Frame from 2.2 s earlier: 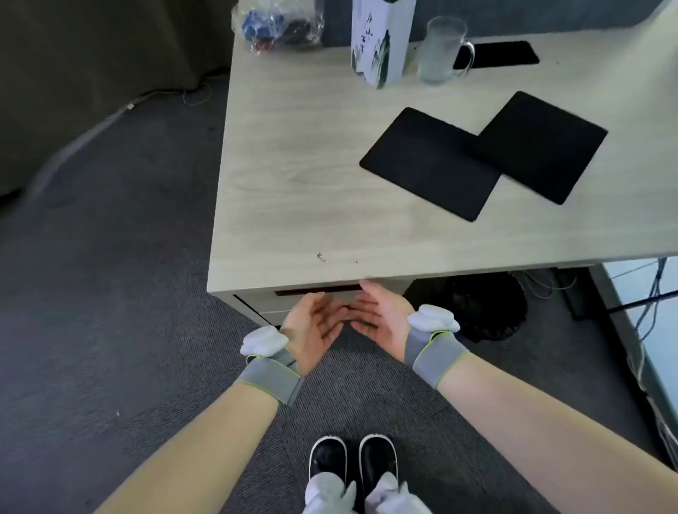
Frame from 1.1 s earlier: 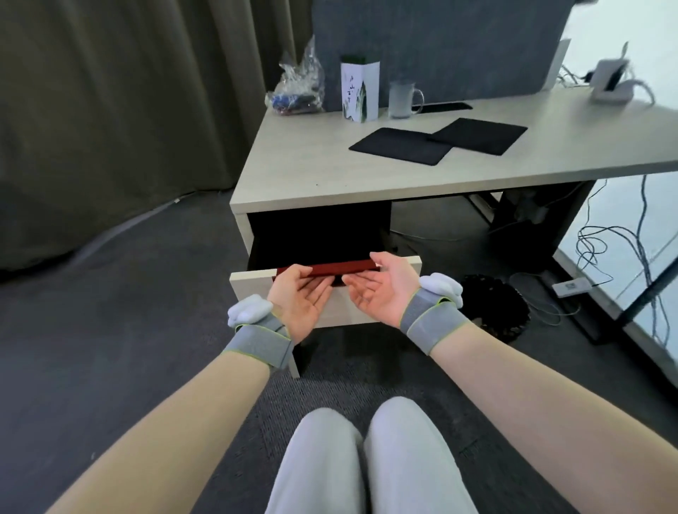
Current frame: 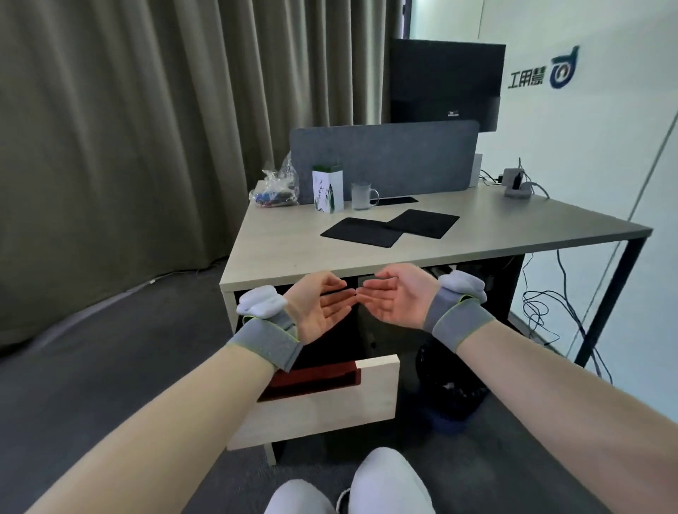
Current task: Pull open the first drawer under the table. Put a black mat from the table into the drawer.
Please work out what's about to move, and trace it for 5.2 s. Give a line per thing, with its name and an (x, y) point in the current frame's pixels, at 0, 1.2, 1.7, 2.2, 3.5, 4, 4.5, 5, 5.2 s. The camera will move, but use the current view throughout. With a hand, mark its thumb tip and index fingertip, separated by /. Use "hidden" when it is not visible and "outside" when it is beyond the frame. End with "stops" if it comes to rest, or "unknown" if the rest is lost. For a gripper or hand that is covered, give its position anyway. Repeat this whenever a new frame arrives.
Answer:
light wood drawer with red handle: (318, 405) (318, 405) (318, 405) (318, 405) (318, 405) (318, 405) (318, 405) (318, 405) (300, 405)
black rectangular mat: (423, 223) (423, 223) (423, 220) (400, 227) (296, 298) (306, 334) (303, 345) hidden hidden
left hand: (342, 283)/(351, 285) (391, 220)/(396, 218) (398, 209)/(401, 209) (378, 220)/(378, 216) (248, 313)/(240, 309) unknown
right hand: (373, 279)/(361, 286) (440, 221)/(444, 225) (440, 224)/(443, 226) (427, 232)/(430, 232) (341, 301)/(338, 293) (332, 323)/(338, 325) (330, 307)/(337, 322) (315, 366)/(302, 376) (325, 378)/(327, 393)

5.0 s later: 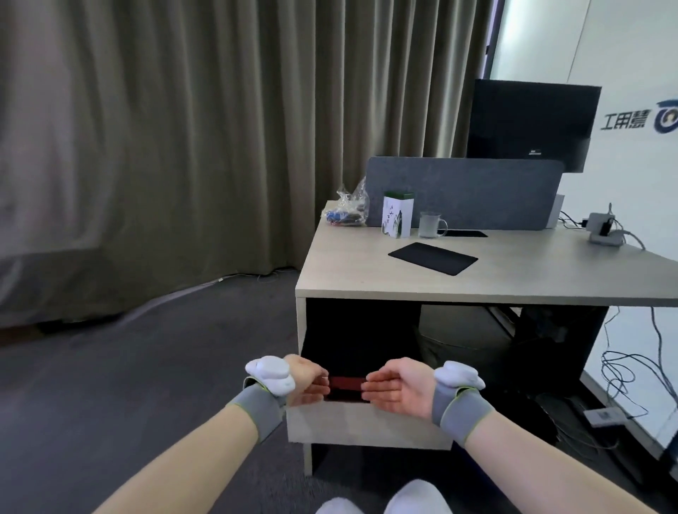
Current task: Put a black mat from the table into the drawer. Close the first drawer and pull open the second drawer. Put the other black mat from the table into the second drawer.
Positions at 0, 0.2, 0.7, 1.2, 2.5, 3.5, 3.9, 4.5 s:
light wood drawer with red handle: (362, 415) (360, 415) (368, 364) (367, 317) stops
light wood drawer with red handle: hidden hidden hidden (365, 344) (364, 370) (371, 484) (373, 472) hidden
left hand: (324, 376)/(328, 381) (320, 391)/(319, 391) (335, 323)/(331, 326) (341, 299)/(341, 299) (353, 363)/(354, 361) (357, 453)/(360, 458) (382, 350)/(385, 352) (440, 267)/(444, 268)
right hand: (383, 378)/(372, 384) (392, 392)/(389, 407) (402, 345)/(400, 349) (396, 301)/(393, 302) (378, 366)/(374, 367) (387, 459)/(382, 470) (397, 357)/(391, 357) (456, 267)/(454, 267)

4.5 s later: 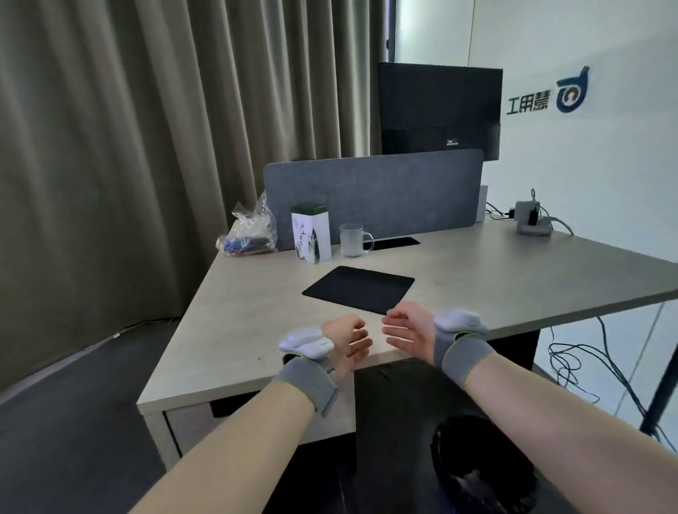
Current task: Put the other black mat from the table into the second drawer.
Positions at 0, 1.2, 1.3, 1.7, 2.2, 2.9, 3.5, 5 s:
black rectangular mat: (359, 288) (354, 290) (354, 290) (353, 299) (333, 345) (325, 359) (320, 385) outside
left hand: (365, 325)/(370, 328) (368, 312)/(367, 302) (366, 309)/(357, 300) (342, 324)/(344, 320) (283, 379)/(280, 377) (305, 391)/(302, 392) (273, 397)/(277, 392) outside
right hand: (388, 316)/(385, 318) (397, 273)/(406, 271) (397, 275)/(405, 271) (396, 305)/(405, 303) (392, 344)/(414, 346) (378, 343)/(391, 356) (361, 354)/(373, 363) outside

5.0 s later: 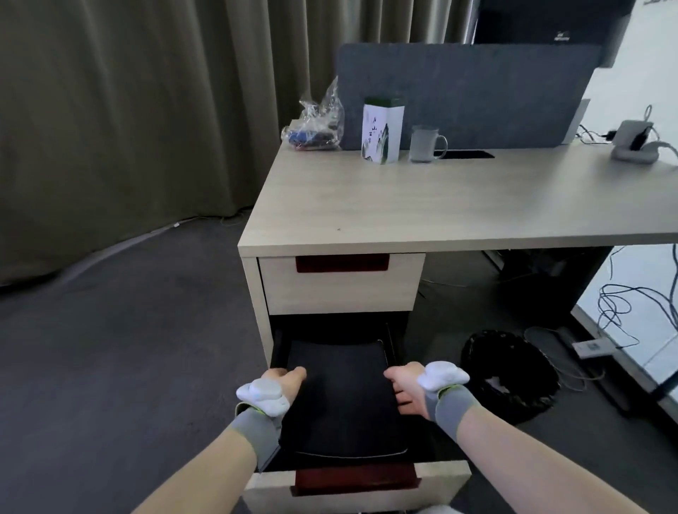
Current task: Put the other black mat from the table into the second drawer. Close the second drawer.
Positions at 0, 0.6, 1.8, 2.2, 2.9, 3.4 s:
light wood drawer with red handle: (356, 490) (356, 490) (356, 490) (347, 413) (338, 334) (336, 329)
left hand: (303, 372)/(290, 377) (305, 350)/(301, 362) (329, 440)/(314, 453) (321, 375)/(310, 387) (295, 290)/(305, 315) (276, 290)/(302, 313)
right hand: (386, 376)/(382, 383) (390, 345)/(382, 365) (409, 434)/(405, 483) (380, 368)/(374, 403) (360, 291)/(370, 309) (365, 288)/(371, 307)

